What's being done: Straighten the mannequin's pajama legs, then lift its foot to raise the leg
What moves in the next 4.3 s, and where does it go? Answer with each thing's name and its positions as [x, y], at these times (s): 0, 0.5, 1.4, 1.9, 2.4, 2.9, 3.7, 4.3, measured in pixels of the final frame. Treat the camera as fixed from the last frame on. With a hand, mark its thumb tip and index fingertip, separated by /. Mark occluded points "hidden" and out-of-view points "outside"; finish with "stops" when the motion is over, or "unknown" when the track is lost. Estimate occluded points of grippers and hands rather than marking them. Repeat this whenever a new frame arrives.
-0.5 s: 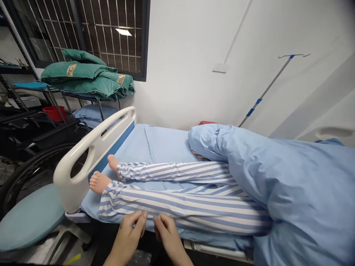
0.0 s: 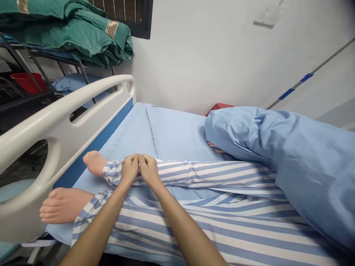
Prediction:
left hand: [138, 155]/[138, 164] [153, 152]/[151, 161] [199, 154]/[199, 160] [227, 155]/[227, 161] [225, 163]/[225, 167] [140, 162]/[139, 167] [155, 151]/[155, 161] [194, 158]/[191, 166]
right hand: [140, 155]/[142, 166] [156, 149]/[159, 160] [211, 156]/[212, 168] [238, 157]/[235, 166] [251, 160]/[249, 169] [187, 159]/[186, 165] [164, 152]/[163, 163] [203, 158]/[200, 169]

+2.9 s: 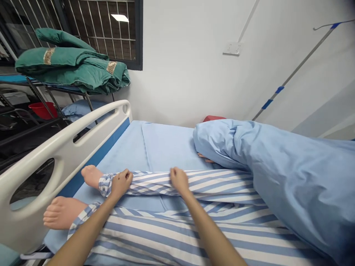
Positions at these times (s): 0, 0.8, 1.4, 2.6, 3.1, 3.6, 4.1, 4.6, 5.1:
left hand: [130, 173]/[130, 178] [142, 163]/[142, 171] [176, 167]/[173, 175] [146, 168]/[143, 176] [128, 172]/[130, 176] [140, 167]/[141, 173] [163, 163]/[162, 171] [187, 164]/[186, 172] [209, 164]/[208, 170]
right hand: [172, 169]/[172, 174] [149, 163]/[149, 173] [182, 167]/[181, 177] [211, 166]/[208, 171] [133, 167]/[132, 174] [147, 159]/[146, 170] [173, 162]/[171, 172] [196, 161]/[194, 170] [220, 162]/[214, 169]

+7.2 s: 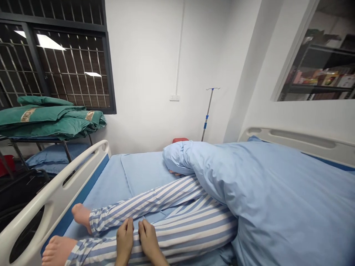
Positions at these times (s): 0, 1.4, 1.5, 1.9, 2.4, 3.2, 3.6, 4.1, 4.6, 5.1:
left hand: [132, 220]/[133, 231] [193, 215]/[194, 226] [190, 215]/[190, 226] [124, 224]/[123, 235] [113, 230]/[113, 232] [115, 223]/[115, 233] [130, 221]/[129, 233] [157, 217]/[155, 229] [184, 212]/[185, 222] [202, 213]/[203, 222]
right hand: [139, 219]/[138, 231] [209, 212]/[207, 222] [209, 211]/[207, 222] [208, 212]/[206, 223] [171, 215]/[172, 226] [119, 221]/[118, 234] [140, 218]/[139, 231] [165, 221]/[165, 232] [193, 210]/[192, 221] [210, 211]/[208, 221]

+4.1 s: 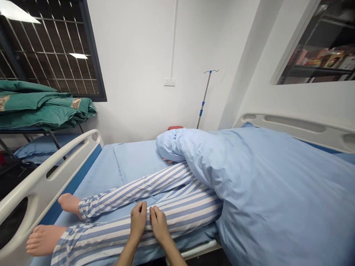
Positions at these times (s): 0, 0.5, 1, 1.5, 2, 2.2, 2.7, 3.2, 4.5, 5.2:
left hand: [146, 201]/[143, 211] [172, 196]/[172, 204] [189, 195]/[189, 203] [131, 207]/[129, 216] [102, 218]/[105, 215] [100, 220]/[103, 217] [100, 210]/[100, 220] [122, 209]/[121, 219] [180, 200]/[178, 210] [188, 199]/[187, 207]
right hand: [152, 204]/[152, 214] [180, 193]/[179, 203] [196, 193]/[194, 202] [188, 198]/[188, 205] [155, 203]/[157, 212] [107, 215]/[107, 227] [104, 211]/[104, 222] [128, 209]/[128, 220] [185, 200]/[183, 209] [197, 195]/[195, 202]

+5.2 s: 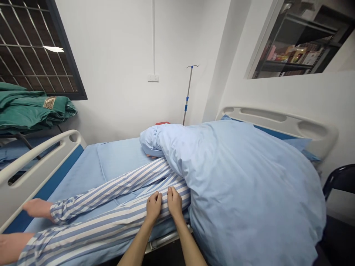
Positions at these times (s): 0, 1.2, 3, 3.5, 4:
mannequin's right leg in striped pajamas: [108, 191] [108, 191] [114, 148] [115, 163] [99, 211]
left hand: [161, 193]/[160, 201] [78, 230]/[77, 239] [26, 106]/[43, 106] unknown
right hand: [169, 188]/[168, 195] [161, 195]/[163, 197] [67, 133]/[76, 108] [52, 169]/[55, 156] outside/[29, 251]

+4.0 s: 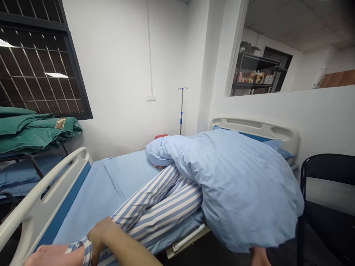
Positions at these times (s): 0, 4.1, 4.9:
mannequin's right leg in striped pajamas: [130, 212] [131, 182] [132, 178]
left hand: [77, 226]/[78, 214] [66, 202]/[67, 196] [72, 187]/[72, 187]
right hand: [90, 259]/[83, 248] [92, 197]/[96, 185] [95, 186]/[98, 175]

